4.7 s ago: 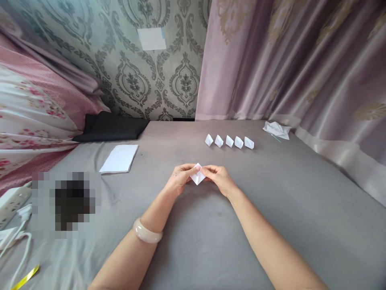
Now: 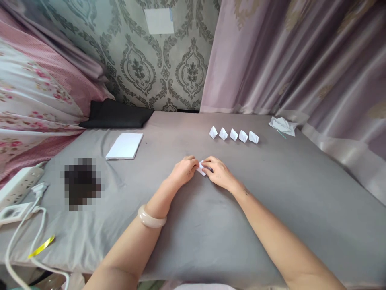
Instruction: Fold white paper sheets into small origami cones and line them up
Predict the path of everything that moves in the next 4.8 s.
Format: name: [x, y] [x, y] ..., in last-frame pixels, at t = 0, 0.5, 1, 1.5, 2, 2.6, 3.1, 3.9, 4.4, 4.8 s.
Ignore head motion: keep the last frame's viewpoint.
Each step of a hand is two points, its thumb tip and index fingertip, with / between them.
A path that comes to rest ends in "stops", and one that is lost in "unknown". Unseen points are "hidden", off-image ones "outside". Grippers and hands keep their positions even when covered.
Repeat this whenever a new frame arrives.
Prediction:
left hand: [196, 165]/[199, 169] [195, 175]/[198, 175] [195, 176]/[199, 176] [207, 182]/[204, 172] [206, 182]/[204, 173] [201, 175]/[199, 170] [198, 169]/[198, 170] [194, 166]/[196, 169] stops
right hand: [204, 169]/[199, 166] [205, 170]/[202, 170] [206, 178]/[198, 170] [212, 174]/[202, 174] [209, 174]/[199, 165] [215, 171]/[204, 166] [209, 173]/[204, 170] [211, 167]/[209, 170] stops

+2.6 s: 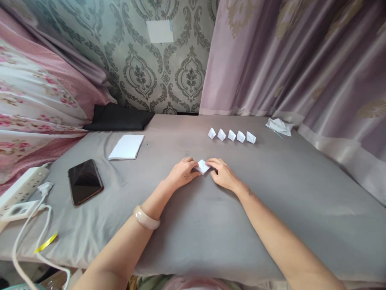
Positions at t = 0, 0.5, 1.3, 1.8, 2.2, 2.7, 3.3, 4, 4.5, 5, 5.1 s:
left hand: [200, 174]/[198, 169] [197, 168]/[198, 169] [194, 165]/[196, 169] [194, 165]/[195, 168] [196, 164]/[195, 168] [196, 165]/[194, 168] [197, 166]/[204, 167] [197, 174]/[200, 174] [193, 176]/[195, 177] [187, 168]/[194, 167] [186, 166]/[194, 165]
right hand: [214, 170]/[203, 165] [207, 171]/[203, 169] [209, 166]/[208, 168] [209, 165]/[208, 168] [208, 165]/[209, 169] [208, 165]/[209, 170] [212, 166]/[212, 167] [203, 170]/[198, 165] [202, 169]/[200, 169] [201, 164]/[198, 158] [201, 164]/[199, 159]

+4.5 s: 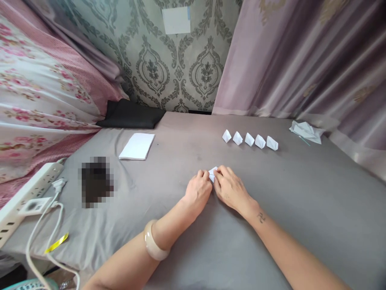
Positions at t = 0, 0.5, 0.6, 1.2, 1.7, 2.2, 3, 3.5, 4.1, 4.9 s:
white folded origami paper: [213, 174] [210, 175] [212, 176] [219, 185] [216, 169] [211, 170] stops
left hand: [205, 184]/[207, 185] [198, 174]/[206, 173] [197, 172]/[205, 171] [198, 171]/[204, 171] [212, 167]/[209, 164] [212, 170]/[212, 170] [211, 177]/[208, 180] [206, 174]/[205, 176] stops
right hand: [215, 177]/[213, 176] [213, 171]/[211, 164] [214, 171]/[211, 165] [223, 181]/[226, 182] [219, 174]/[217, 171] [217, 174]/[217, 168] [221, 177]/[215, 179] [218, 175]/[215, 178] stops

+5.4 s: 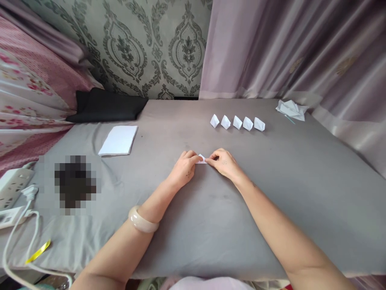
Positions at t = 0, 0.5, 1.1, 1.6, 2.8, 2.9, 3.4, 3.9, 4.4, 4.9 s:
left hand: [193, 162]/[203, 160] [193, 161]/[200, 160] [190, 160]/[192, 160] [195, 160]/[192, 161] [207, 161]/[204, 161] [208, 161]/[205, 162] [211, 161]/[203, 167] [214, 166]/[211, 171] [209, 160]/[205, 166] [204, 156]/[202, 160]
right hand: [207, 160]/[210, 162] [206, 165]/[199, 161] [198, 168]/[198, 158] [199, 163]/[199, 159] [207, 156]/[203, 154] [209, 155]/[203, 154] [209, 154]/[206, 159] [213, 151]/[208, 156] [209, 155]/[205, 158] [207, 158]/[204, 164]

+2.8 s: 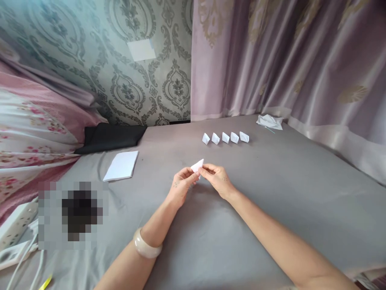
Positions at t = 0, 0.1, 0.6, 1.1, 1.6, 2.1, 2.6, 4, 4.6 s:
white folded origami paper: [198, 167] [198, 167] [200, 169] [200, 170] [201, 173] [198, 169] [198, 168] [203, 180] [203, 181]
left hand: [200, 173]/[198, 174] [201, 173]/[199, 175] [204, 172]/[198, 180] [207, 177]/[206, 182] [202, 172]/[199, 178] [197, 170]/[196, 173] [196, 169]/[196, 170] [201, 178]/[199, 184] [204, 183]/[200, 184]
right hand: [199, 169]/[197, 168] [201, 168]/[197, 168] [202, 167]/[200, 172] [204, 164]/[201, 169] [201, 167]/[199, 171] [200, 171]/[199, 177] [202, 170]/[202, 172] [205, 179]/[203, 180] [206, 180]/[202, 182]

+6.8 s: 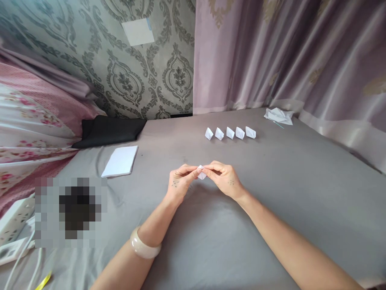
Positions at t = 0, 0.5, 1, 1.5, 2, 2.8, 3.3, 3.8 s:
left hand: [201, 171]/[201, 170] [201, 169]/[200, 172] [202, 170]/[200, 171] [205, 173]/[201, 171] [201, 169]/[199, 176] [205, 180]/[211, 176] [203, 175]/[203, 174] [200, 175]/[204, 173]

